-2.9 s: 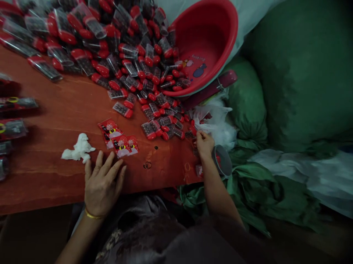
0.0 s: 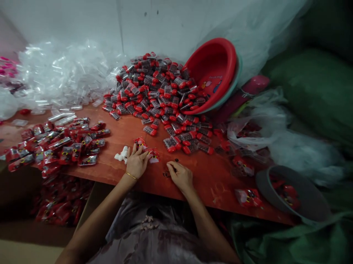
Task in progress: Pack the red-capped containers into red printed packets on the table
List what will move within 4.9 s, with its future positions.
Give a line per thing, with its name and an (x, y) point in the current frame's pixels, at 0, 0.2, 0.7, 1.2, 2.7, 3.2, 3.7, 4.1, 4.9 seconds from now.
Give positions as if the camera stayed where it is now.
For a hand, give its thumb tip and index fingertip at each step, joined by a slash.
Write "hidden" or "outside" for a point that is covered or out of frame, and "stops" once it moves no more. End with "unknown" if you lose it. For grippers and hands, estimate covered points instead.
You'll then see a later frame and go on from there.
red printed packet: (148, 153) (146, 151) (150, 149) (141, 153) (151, 156) (151, 163) (149, 161) (153, 162) (156, 163)
red printed packet: hidden hidden (155, 148) (157, 145) hidden hidden (164, 146) stops
red-capped container: (172, 144) (172, 144) (172, 144) (172, 144) (167, 146) (167, 152) (170, 146) (164, 172) (167, 173)
left hand: (148, 156)/(149, 152) (148, 153)/(150, 149) (152, 153)/(152, 154) (146, 152)/(146, 156) (148, 151)/(146, 155) (150, 159)/(148, 162) (146, 156)/(146, 162) (150, 157)/(150, 163) (153, 158)/(154, 164)
right hand: (169, 165)/(166, 164) (164, 161)/(161, 159) (157, 153)/(156, 163) (155, 150)/(160, 145) (175, 148)/(167, 142) (173, 155)/(163, 152) (167, 152)/(164, 147) (167, 173)/(162, 162) (167, 178)/(165, 161)

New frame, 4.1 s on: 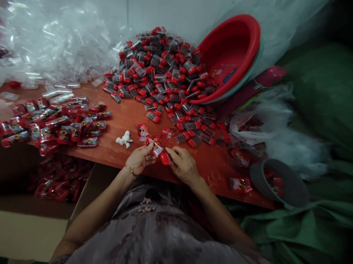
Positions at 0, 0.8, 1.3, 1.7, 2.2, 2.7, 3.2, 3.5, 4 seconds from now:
red printed packet: (156, 147) (159, 148) (163, 150) (161, 150) (159, 147) (158, 146) (156, 144) (144, 141) hidden
red-capped container: (167, 158) (169, 158) (170, 158) (172, 160) (171, 160) (168, 156) (161, 149) (148, 144) hidden
left hand: (154, 142)/(153, 148) (158, 143)/(157, 150) (162, 144)/(160, 149) (161, 143)/(159, 151) (168, 152)/(165, 151) (170, 151)/(167, 150) (168, 149)/(169, 150) (149, 140)/(150, 144) (136, 128)/(135, 124)
right hand: (170, 158)/(165, 148) (170, 163)/(169, 148) (170, 165)/(170, 148) (171, 166)/(172, 150) (168, 165)/(168, 151) (164, 158)/(166, 144) (166, 154)/(166, 156) (153, 151)/(155, 152) (174, 143)/(176, 137)

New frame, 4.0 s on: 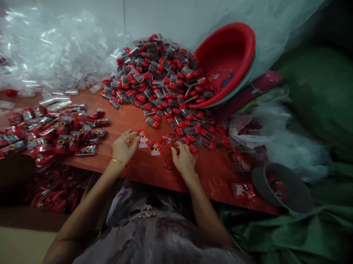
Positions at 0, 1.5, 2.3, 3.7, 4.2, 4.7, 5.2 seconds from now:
red printed packet: (156, 149) (159, 143) (163, 146) (166, 161) (160, 155) (160, 151) (157, 153)
left hand: (136, 136)/(134, 131) (158, 150)/(154, 143) (163, 149)/(160, 156) (164, 162)/(165, 162) (165, 157)/(164, 157) (161, 149)/(160, 152) (158, 149)/(156, 152)
right hand: (174, 149)/(176, 143) (164, 149)/(162, 158) (176, 144)/(183, 138) (167, 163)/(168, 171) (165, 157)/(163, 166) (178, 144)/(181, 150) (187, 148)/(179, 138)

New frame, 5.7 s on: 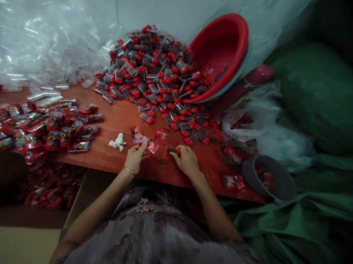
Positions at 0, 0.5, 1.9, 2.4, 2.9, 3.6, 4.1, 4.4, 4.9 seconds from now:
red printed packet: (151, 147) (154, 145) (156, 146) (131, 144) hidden hidden hidden hidden hidden
red printed packet: (161, 134) (161, 134) (161, 134) (161, 134) (161, 134) (163, 136) (166, 143) (165, 146) (167, 147)
red-capped container: (173, 150) (163, 156) (161, 153) (131, 147) hidden hidden hidden hidden hidden
left hand: (150, 141)/(147, 148) (152, 141)/(153, 144) (163, 150)/(163, 157) (136, 145)/(138, 151) (102, 123)/(104, 123) (161, 139)/(163, 139) (159, 139)/(163, 144) (163, 149)/(162, 151) (162, 148)/(161, 155)
right hand: (171, 152)/(175, 150) (168, 157)/(165, 157) (160, 156)/(163, 155) (150, 157)/(149, 153) (173, 157)/(171, 156) (172, 157)/(169, 156) (174, 143)/(169, 143) (172, 145)/(169, 147) (162, 150)/(160, 154)

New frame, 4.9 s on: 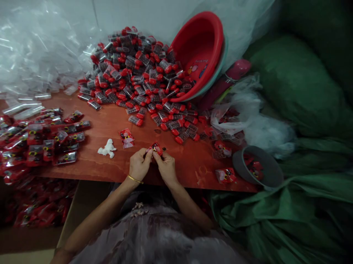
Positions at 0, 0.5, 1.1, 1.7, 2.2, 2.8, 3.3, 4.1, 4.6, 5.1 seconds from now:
red printed packet: (156, 149) (152, 153) (149, 151) (150, 152) (151, 153) (152, 148) (149, 145) stops
red-capped container: (182, 136) (182, 136) (176, 143) (166, 170) (164, 167) (163, 160) (158, 156) (155, 158) (154, 159) (156, 156)
left hand: (152, 151)/(152, 158) (154, 152)/(150, 157) (149, 150)/(148, 154) (150, 149)/(149, 154) (152, 152)/(150, 155) (160, 161)/(156, 158) (155, 154)/(156, 157) (158, 154)/(155, 157) (161, 154)/(160, 157) (157, 155)/(157, 158)
right hand: (152, 153)/(151, 157) (163, 147)/(162, 151) (180, 148)/(176, 139) (170, 174)/(167, 176) (167, 169)/(165, 170) (166, 163)/(163, 165) (161, 160)/(158, 161) (156, 162)/(154, 166) (154, 161)/(151, 165) (156, 159)/(154, 162)

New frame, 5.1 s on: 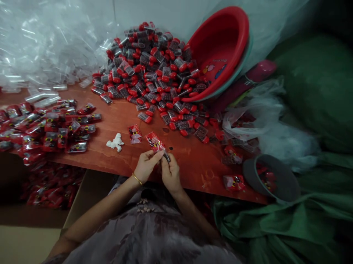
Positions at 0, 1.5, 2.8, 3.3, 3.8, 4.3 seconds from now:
red printed packet: (155, 143) (163, 150) (166, 154) hidden hidden hidden
red-capped container: hidden hidden hidden hidden (184, 129) (168, 138)
left hand: (165, 153)/(165, 156) (163, 156)/(166, 150) (163, 161)/(165, 148) unknown
right hand: (163, 157)/(160, 160) (169, 153)/(167, 154) (160, 159)/(160, 154) (162, 150)/(159, 148) (185, 129)/(192, 124) (168, 136)/(174, 130)

